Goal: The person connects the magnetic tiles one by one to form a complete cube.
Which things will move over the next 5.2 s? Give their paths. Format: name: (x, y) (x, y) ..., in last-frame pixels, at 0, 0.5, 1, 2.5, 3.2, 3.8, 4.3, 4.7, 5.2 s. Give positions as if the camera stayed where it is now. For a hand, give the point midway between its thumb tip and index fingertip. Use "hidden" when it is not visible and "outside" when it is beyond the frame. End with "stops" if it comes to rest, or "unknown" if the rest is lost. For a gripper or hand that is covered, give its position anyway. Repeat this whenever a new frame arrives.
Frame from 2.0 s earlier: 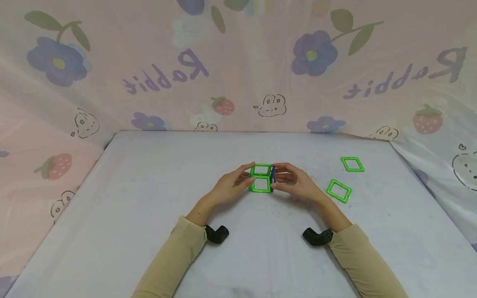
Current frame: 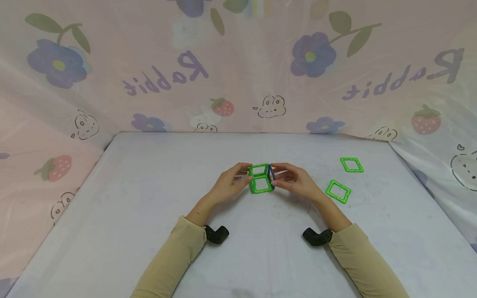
right hand: (276, 174) (277, 175) (279, 174) (280, 172) (279, 170) (278, 171) (281, 171) (287, 172) (294, 174)

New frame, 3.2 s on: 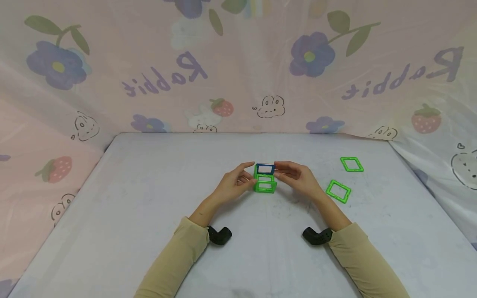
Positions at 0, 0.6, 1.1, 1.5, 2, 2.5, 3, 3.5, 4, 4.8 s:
right hand: (278, 171) (278, 171) (281, 171) (287, 172) (294, 174) (301, 176) (308, 177) (317, 177) (325, 178) (334, 185)

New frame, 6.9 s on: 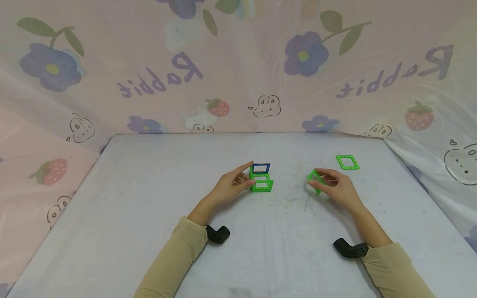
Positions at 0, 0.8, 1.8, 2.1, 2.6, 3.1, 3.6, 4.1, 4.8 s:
green square magnetic tile: (316, 182) (302, 178) (288, 176) (286, 176) (281, 177) (277, 178) (275, 177) stops
right hand: (316, 177) (305, 173) (291, 174) (289, 174) (285, 174) (281, 176) (278, 175) (276, 174) (274, 175)

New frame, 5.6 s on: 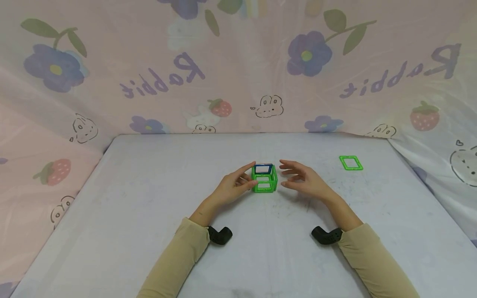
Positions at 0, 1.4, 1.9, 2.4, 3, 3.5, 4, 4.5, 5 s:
right hand: (284, 173) (315, 155) (321, 154) (328, 152) (336, 151) (345, 151) (353, 155) (356, 159) (354, 161)

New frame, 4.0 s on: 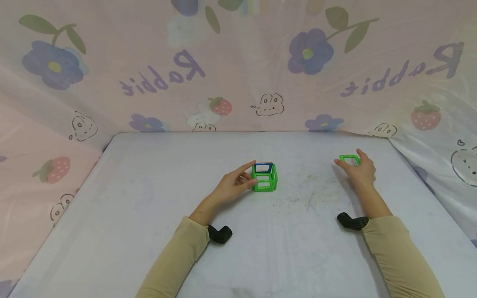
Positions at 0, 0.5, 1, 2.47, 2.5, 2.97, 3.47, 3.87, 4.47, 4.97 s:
green square magnetic tile: (351, 162) (352, 162) (349, 161) (337, 164) (337, 164) (333, 164) (326, 163) (322, 163) (314, 163) (307, 164)
right hand: (353, 154) (357, 159) (354, 160) (341, 162) (341, 163) (337, 163) (330, 163) (325, 164) (317, 164) (310, 165)

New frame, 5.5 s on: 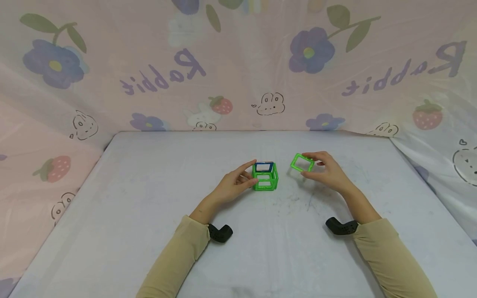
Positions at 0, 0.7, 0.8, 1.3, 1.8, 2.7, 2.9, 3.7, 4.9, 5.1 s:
green square magnetic tile: (302, 163) (296, 164) (295, 164) (290, 167) (283, 168) (272, 169) (270, 170) (267, 170) stops
right hand: (305, 165) (298, 165) (297, 166) (293, 167) (285, 168) (274, 170) (272, 171) stops

